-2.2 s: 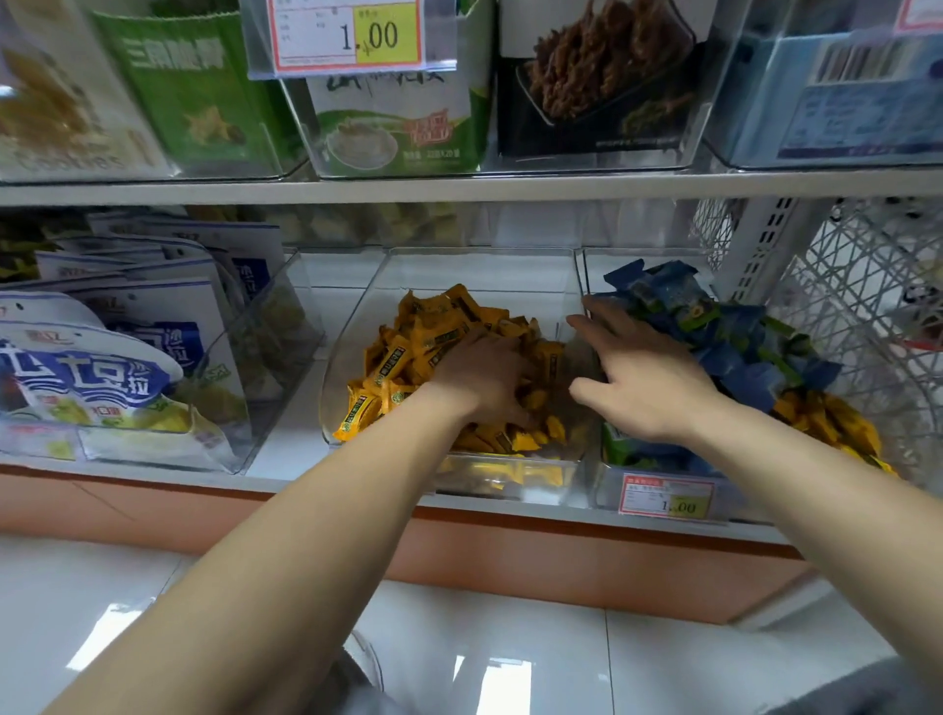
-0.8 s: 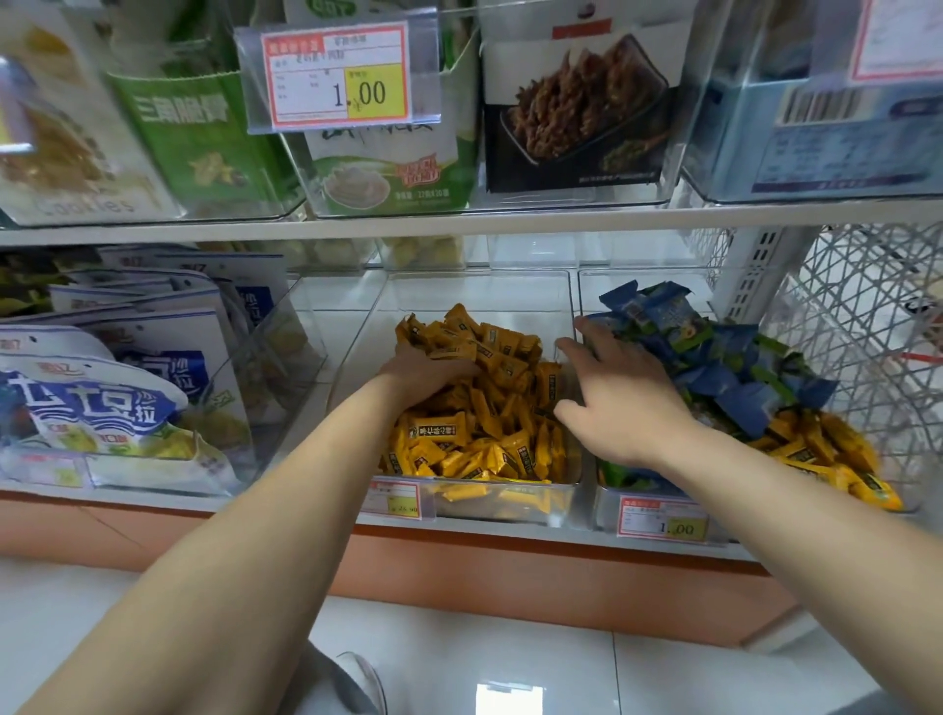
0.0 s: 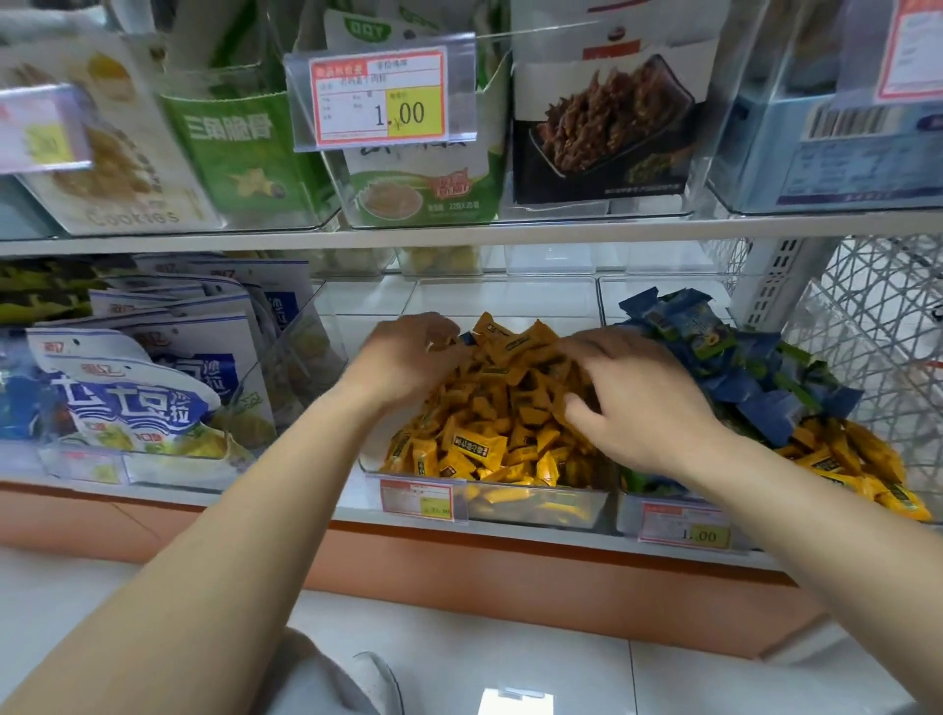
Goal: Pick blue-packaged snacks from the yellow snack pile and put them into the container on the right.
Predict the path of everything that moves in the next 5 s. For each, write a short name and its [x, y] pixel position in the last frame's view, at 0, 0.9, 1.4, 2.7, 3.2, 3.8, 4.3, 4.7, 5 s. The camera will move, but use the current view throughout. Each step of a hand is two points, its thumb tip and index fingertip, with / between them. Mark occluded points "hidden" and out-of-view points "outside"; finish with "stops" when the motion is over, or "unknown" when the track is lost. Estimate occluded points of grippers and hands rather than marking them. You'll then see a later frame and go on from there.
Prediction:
left hand: [468, 339]/[461, 329] [379, 408]/[385, 358] [383, 406]/[388, 362] [405, 360]/[400, 318] [479, 345]/[474, 321] [458, 351]/[455, 351] [457, 364]/[459, 360] [470, 371]/[471, 367] [473, 342]/[479, 336]
right hand: [563, 396]/[556, 347] [484, 412]/[484, 382] [438, 446]/[438, 421] [515, 336]/[515, 337] [640, 346]/[635, 333] [624, 343]/[634, 344] [621, 347]/[629, 345] [620, 353]/[625, 349] [594, 352]/[591, 334]

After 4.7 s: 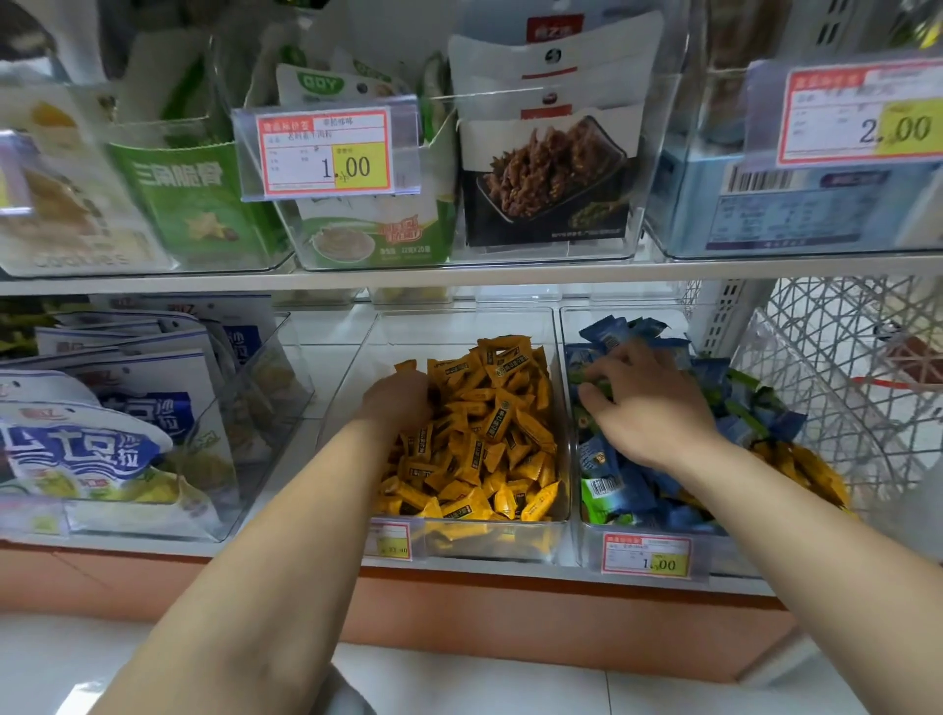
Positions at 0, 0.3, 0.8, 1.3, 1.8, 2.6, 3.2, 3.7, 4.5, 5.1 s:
small blue snack packet: hidden [443, 382] [574, 346] hidden hidden hidden hidden hidden hidden hidden
left hand: [438, 401]/[440, 396] [438, 374]/[445, 368] [475, 385]/[477, 378] [548, 390]/[540, 341] [485, 418]/[478, 388] [542, 417]/[538, 386] [455, 398]/[436, 377] [518, 460]/[498, 407] [510, 427]/[470, 432] [513, 364]/[510, 353]
right hand: [580, 384]/[586, 378] [554, 384]/[552, 365] [569, 348]/[559, 329] [572, 377]/[622, 344] [548, 395]/[547, 339] [549, 395]/[545, 341] [546, 392]/[544, 340] [548, 392]/[546, 341] [542, 393]/[544, 342] [543, 366]/[541, 335]

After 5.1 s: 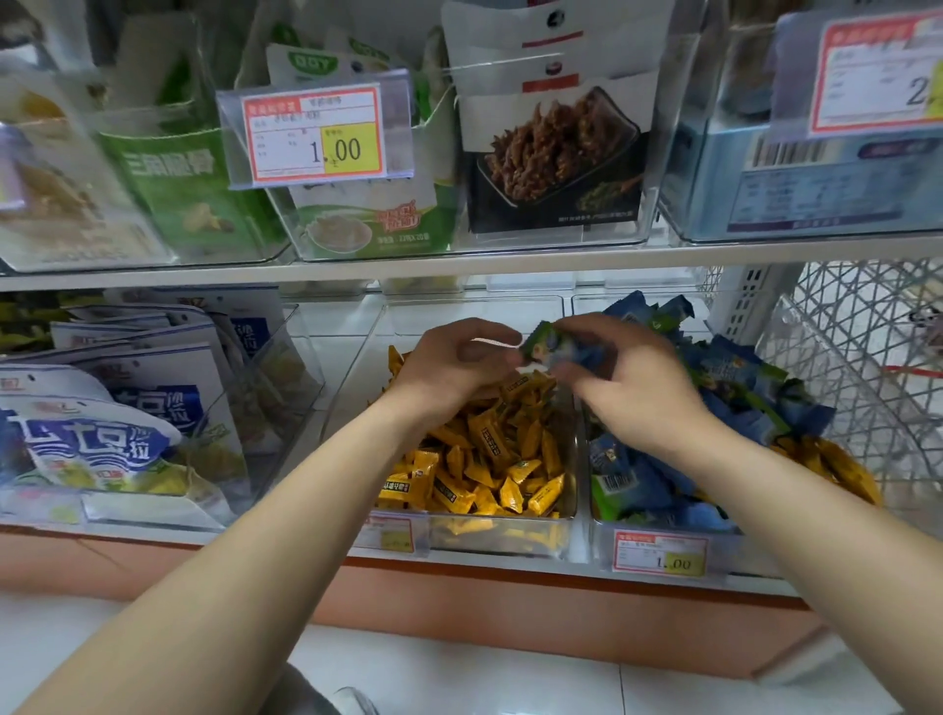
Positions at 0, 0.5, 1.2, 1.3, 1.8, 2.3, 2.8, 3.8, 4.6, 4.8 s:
left hand: [521, 356]/[518, 344] [525, 442]/[457, 442] [554, 451]/[526, 398] [557, 461]/[527, 399] [509, 379]/[497, 371] [506, 432]/[442, 441] [510, 450]/[455, 385] [476, 357]/[474, 352] [462, 435]/[428, 434] [460, 432]/[424, 451]
right hand: [552, 358]/[550, 326] [591, 378]/[607, 339] [553, 416]/[557, 361] [555, 417]/[558, 361] [556, 415]/[558, 363] [556, 418]/[558, 365] [552, 417]/[557, 366] [556, 413]/[552, 361] [483, 411]/[499, 373] [454, 393]/[490, 339]

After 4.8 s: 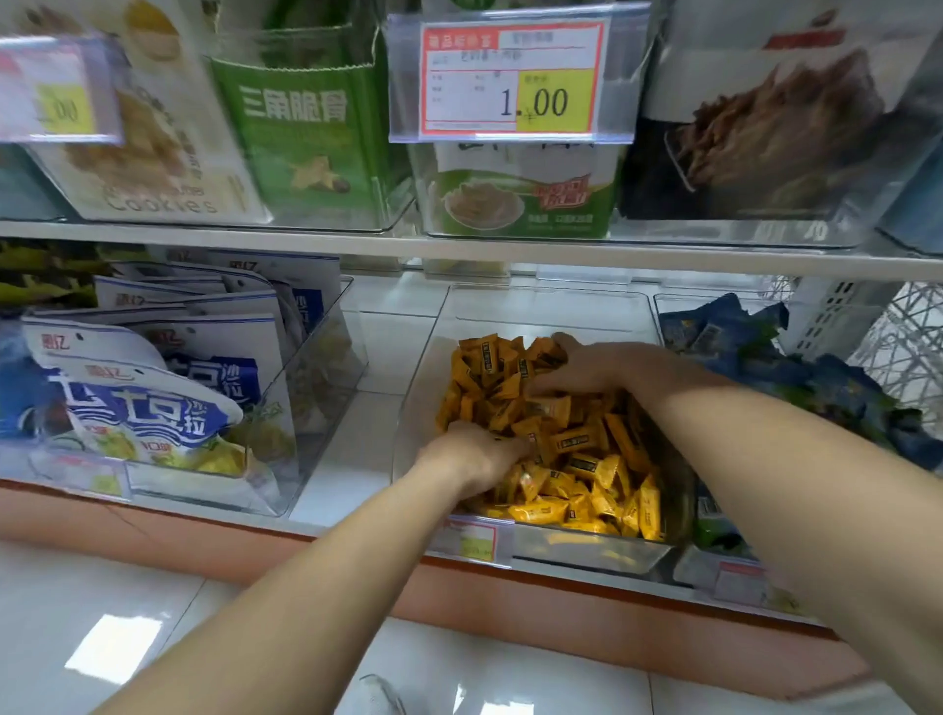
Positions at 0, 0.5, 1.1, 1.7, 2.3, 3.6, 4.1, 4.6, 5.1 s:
small blue-green snack packet: hidden hidden hidden [516, 368] [541, 395] hidden hidden hidden hidden
bunch of yellow snack packets: hidden [535, 411] [523, 384] [532, 393] [508, 409] [543, 398] [539, 387] [538, 390] [539, 408]
left hand: [532, 432]/[482, 446] [499, 356]/[526, 388] [462, 309]/[522, 339] [464, 316]/[499, 335] [513, 367]/[526, 372] [496, 340]/[498, 357] [483, 337]/[533, 354] [489, 334]/[532, 358] [479, 318]/[517, 352]
right hand: [521, 388]/[555, 332] [511, 369]/[532, 387] [525, 341]/[514, 372] [556, 289]/[534, 331] [535, 420]/[536, 391] [502, 344]/[510, 370] [507, 322]/[506, 356] [518, 332]/[517, 360] [551, 314]/[535, 358]

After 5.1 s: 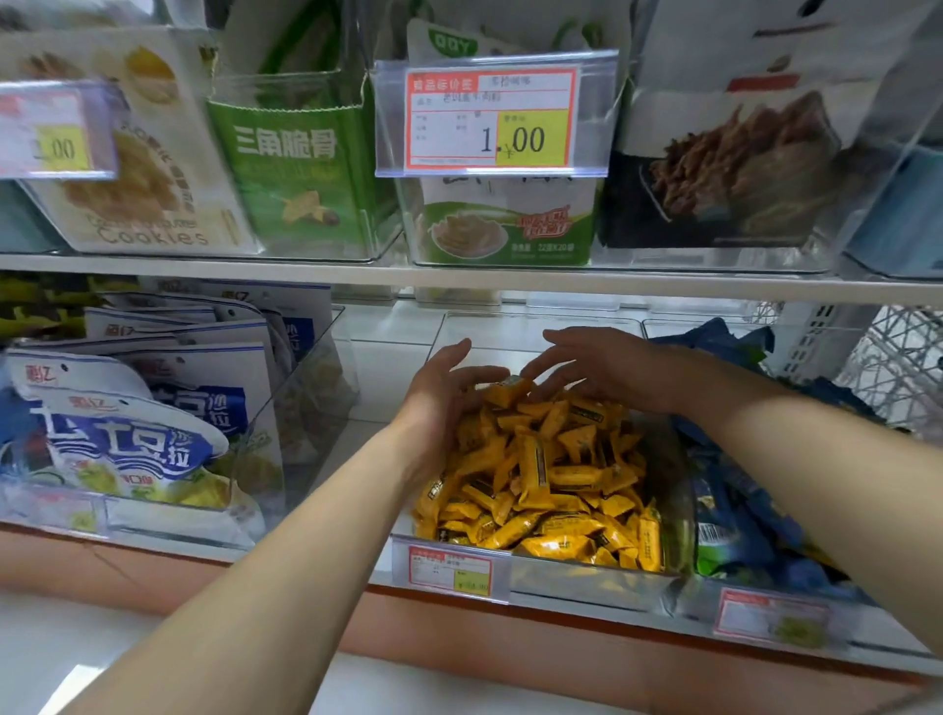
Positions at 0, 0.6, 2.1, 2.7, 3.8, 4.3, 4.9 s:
bunch of yellow snack packets: [530, 435] [533, 431] [542, 403] [547, 476] hidden hidden hidden
left hand: [469, 345]/[508, 378] [517, 420]/[504, 422] [508, 380]/[521, 357] [525, 493]/[532, 445] [501, 461]/[514, 405] [508, 458]/[506, 455] [544, 550]/[478, 481]
right hand: [540, 340]/[526, 384] [510, 391]/[536, 417] [568, 381]/[535, 375] [571, 552]/[520, 432] [559, 552]/[531, 485] [543, 435]/[523, 427] [535, 540]/[534, 445]

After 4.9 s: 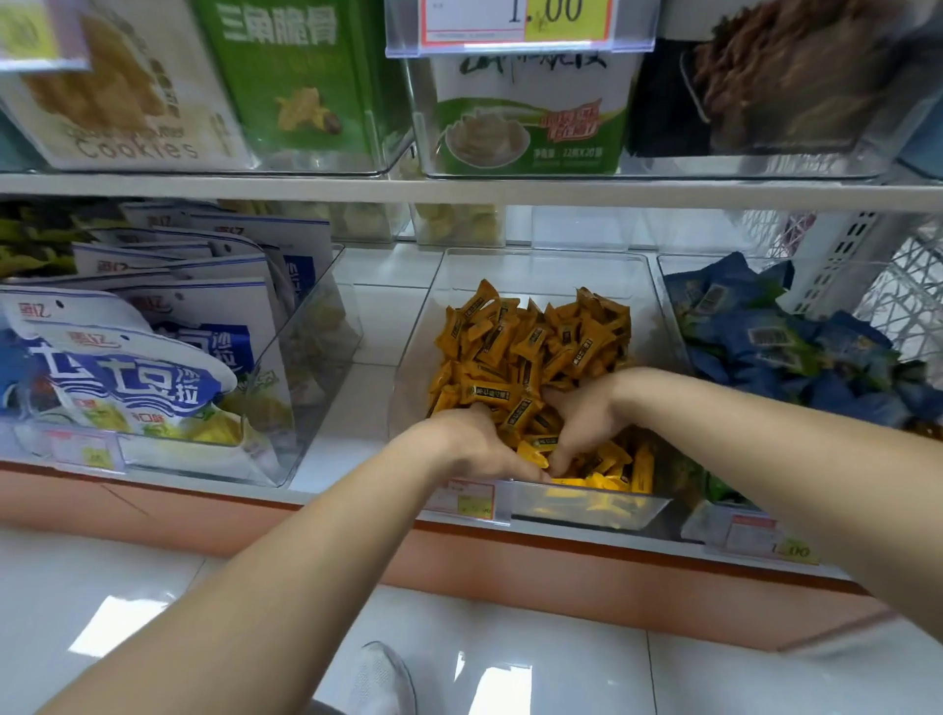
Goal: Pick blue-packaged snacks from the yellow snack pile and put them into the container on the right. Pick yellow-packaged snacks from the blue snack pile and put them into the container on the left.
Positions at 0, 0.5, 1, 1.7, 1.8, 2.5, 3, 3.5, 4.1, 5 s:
small blue snack packet: hidden hidden hidden hidden hidden hidden hidden [522, 381] [711, 348] hidden
bunch of yellow snack packets: hidden [538, 413] [530, 353] hidden hidden hidden hidden hidden hidden hidden
left hand: [554, 480]/[486, 419] [545, 408]/[542, 414] [511, 306]/[516, 320] [528, 445]/[530, 423] [518, 442]/[520, 426] [526, 439]/[527, 444] [539, 454]/[549, 420] [534, 397]/[526, 369] [701, 360]/[669, 339] [685, 435]/[669, 408]
right hand: [543, 473]/[542, 384] [532, 402]/[521, 412] [534, 326]/[522, 324] [558, 431]/[538, 414] [586, 415]/[567, 409] [583, 408]/[587, 421] [577, 464]/[572, 438] [571, 389]/[552, 349] [719, 360]/[711, 312] [877, 383]/[855, 362]

